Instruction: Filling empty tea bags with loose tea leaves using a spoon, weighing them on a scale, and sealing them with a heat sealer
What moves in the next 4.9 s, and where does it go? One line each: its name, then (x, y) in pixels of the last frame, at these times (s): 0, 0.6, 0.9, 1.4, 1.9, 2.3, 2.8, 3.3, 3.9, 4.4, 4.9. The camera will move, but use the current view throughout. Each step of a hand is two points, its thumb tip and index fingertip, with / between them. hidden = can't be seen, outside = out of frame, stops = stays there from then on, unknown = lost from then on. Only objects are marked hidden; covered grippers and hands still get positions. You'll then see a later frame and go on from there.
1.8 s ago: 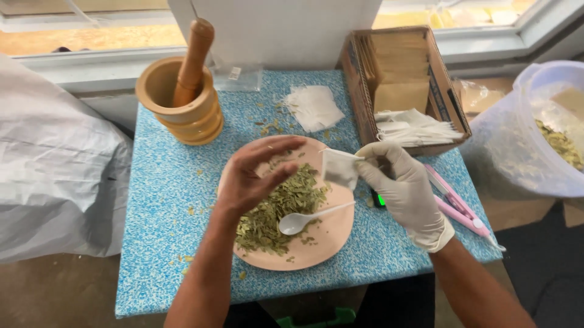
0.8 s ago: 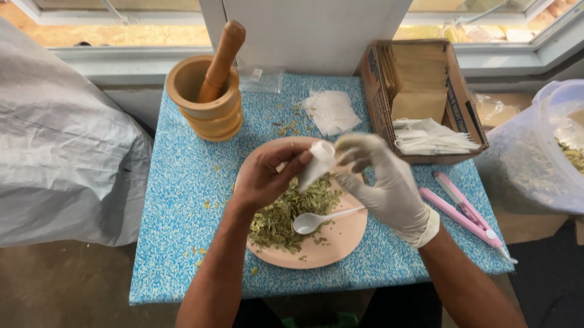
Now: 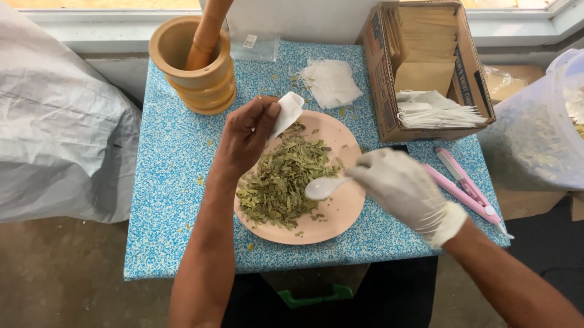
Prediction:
white tea bag: (287, 113) (294, 123) (300, 130) (312, 144) (314, 147) (304, 132) (284, 105) (325, 120) (329, 124) (395, 137) (403, 156)
white plastic spoon: (330, 185) (339, 169) (350, 166) (375, 136) (355, 129) (356, 108) (319, 197) stops
left hand: (276, 108)/(283, 116) (284, 112)/(290, 122) (290, 118)/(297, 126) (305, 138)/(312, 135) (307, 144)/(315, 136) (294, 130)/(300, 122) (269, 106)/(279, 96) (310, 127)/(313, 111) (315, 128)/(318, 114) (287, 109)/(285, 82) (269, 100)/(274, 83)
right hand: (350, 181)/(357, 185) (355, 164)/(355, 169) (368, 159)/(366, 160) (406, 131)/(393, 125) (376, 121)/(374, 111) (381, 107)/(382, 94) (335, 200)/(336, 192) (320, 132)/(332, 129) (339, 132)/(345, 123) (414, 143)/(411, 132) (438, 158)/(419, 136)

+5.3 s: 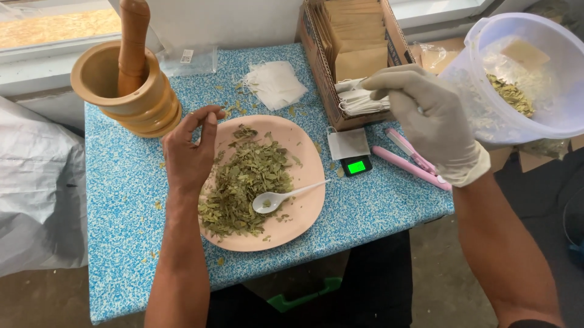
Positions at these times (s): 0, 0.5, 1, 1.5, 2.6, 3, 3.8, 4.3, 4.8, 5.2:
white tea bag: (348, 143) (348, 143) (348, 145) (344, 147) (337, 141) (294, 134) (248, 116) (220, 113) stops
pink heat sealer: (411, 161) (411, 161) (411, 161) (411, 161) (411, 161) (411, 161) (411, 161) (411, 161) (413, 160) (397, 133)
left hand: (213, 117)/(219, 108) (209, 114)/(219, 106) (212, 116)/(222, 107) (212, 114)/(222, 107) (212, 113)/(222, 107) (273, 166)/(281, 123) (238, 125)/(241, 116) (208, 122)/(211, 112) (206, 123)/(213, 114) (210, 120)/(216, 114)
right hand: (394, 92)/(367, 85) (385, 125)/(374, 121) (377, 146)/(359, 136) (373, 138)/(364, 126) (340, 148)/(348, 148) (307, 128)/(307, 125) (261, 113)/(263, 109) (411, 146)/(416, 135) (412, 177)/(422, 158) (405, 157)/(404, 117)

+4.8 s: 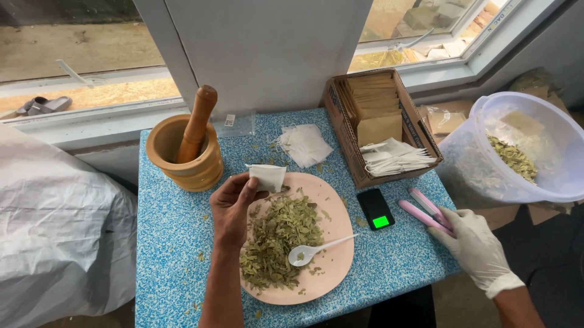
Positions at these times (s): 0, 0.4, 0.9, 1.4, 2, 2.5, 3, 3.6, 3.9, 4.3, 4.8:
white tea bag: (267, 178) (269, 177) (271, 173) (256, 171) (256, 171) (258, 171) (261, 169) stops
pink heat sealer: (429, 214) (419, 196) (290, 170) (277, 164) (281, 160) (282, 159) (282, 162) (275, 166) stops
right hand: (430, 230)/(437, 211) (427, 217)/(422, 181) (298, 188)/(294, 162) (289, 174)/(281, 154) (291, 170)/(285, 151) (292, 168)/(288, 149) (289, 172)/(284, 155) (284, 172)/(279, 157) (286, 170)/(280, 156) (285, 171)/(277, 157) (285, 171)/(274, 157)

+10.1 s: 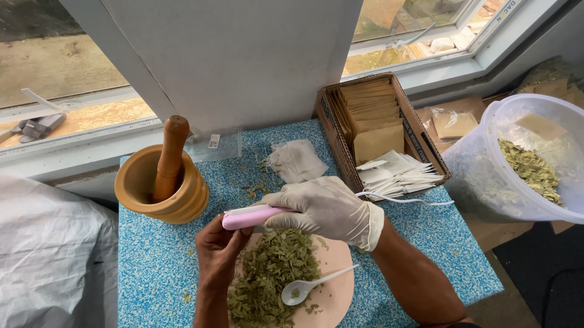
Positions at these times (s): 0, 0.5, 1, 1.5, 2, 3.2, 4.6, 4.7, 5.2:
white tea bag: (246, 210) (246, 210) (246, 210) (248, 210) (245, 210) (243, 210) (269, 219) (274, 220) (258, 220)
pink heat sealer: (261, 216) (260, 215) (261, 216) (260, 216) (257, 216) (251, 213) (281, 228) (288, 230) (400, 228)
left hand: (250, 229)/(248, 214) (250, 227)/(249, 215) (250, 228)/(249, 214) (251, 227)/(250, 214) (247, 228)/(247, 212) (245, 224)/(244, 210) (266, 237)/(270, 218) (267, 240)/(271, 223) (257, 229)/(257, 223)
right hand: (269, 222)/(257, 203) (269, 223)/(260, 201) (269, 224)/(258, 200) (269, 223)/(259, 200) (268, 222)/(257, 199) (262, 218)/(252, 197) (290, 240)/(283, 210) (299, 242)/(290, 214) (402, 245)/(402, 213)

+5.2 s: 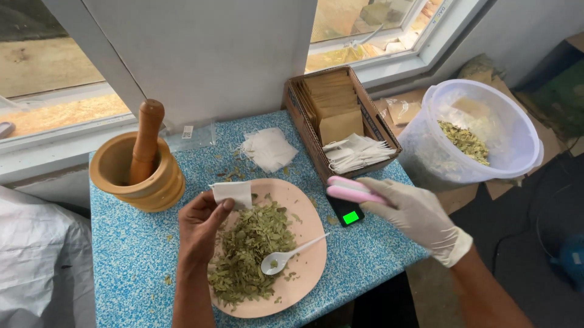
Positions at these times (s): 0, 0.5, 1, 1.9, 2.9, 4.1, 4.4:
white tea bag: (233, 194) (222, 192) (225, 193) (248, 204) (256, 197) hidden hidden
pink heat sealer: (360, 192) (397, 194) (390, 194) (401, 198) stops
left hand: (232, 202)/(231, 197) (222, 198)/(219, 194) (224, 202)/(224, 192) (245, 213)/(247, 209) (248, 205)/(247, 199) (233, 195)/(239, 193) (231, 193)/(237, 190)
right hand: (361, 204)/(360, 179) (395, 206)/(398, 185) (392, 209)/(395, 185) (235, 210)/(201, 192) (259, 186)/(249, 182) (361, 145)/(343, 142) (357, 145)/(350, 150)

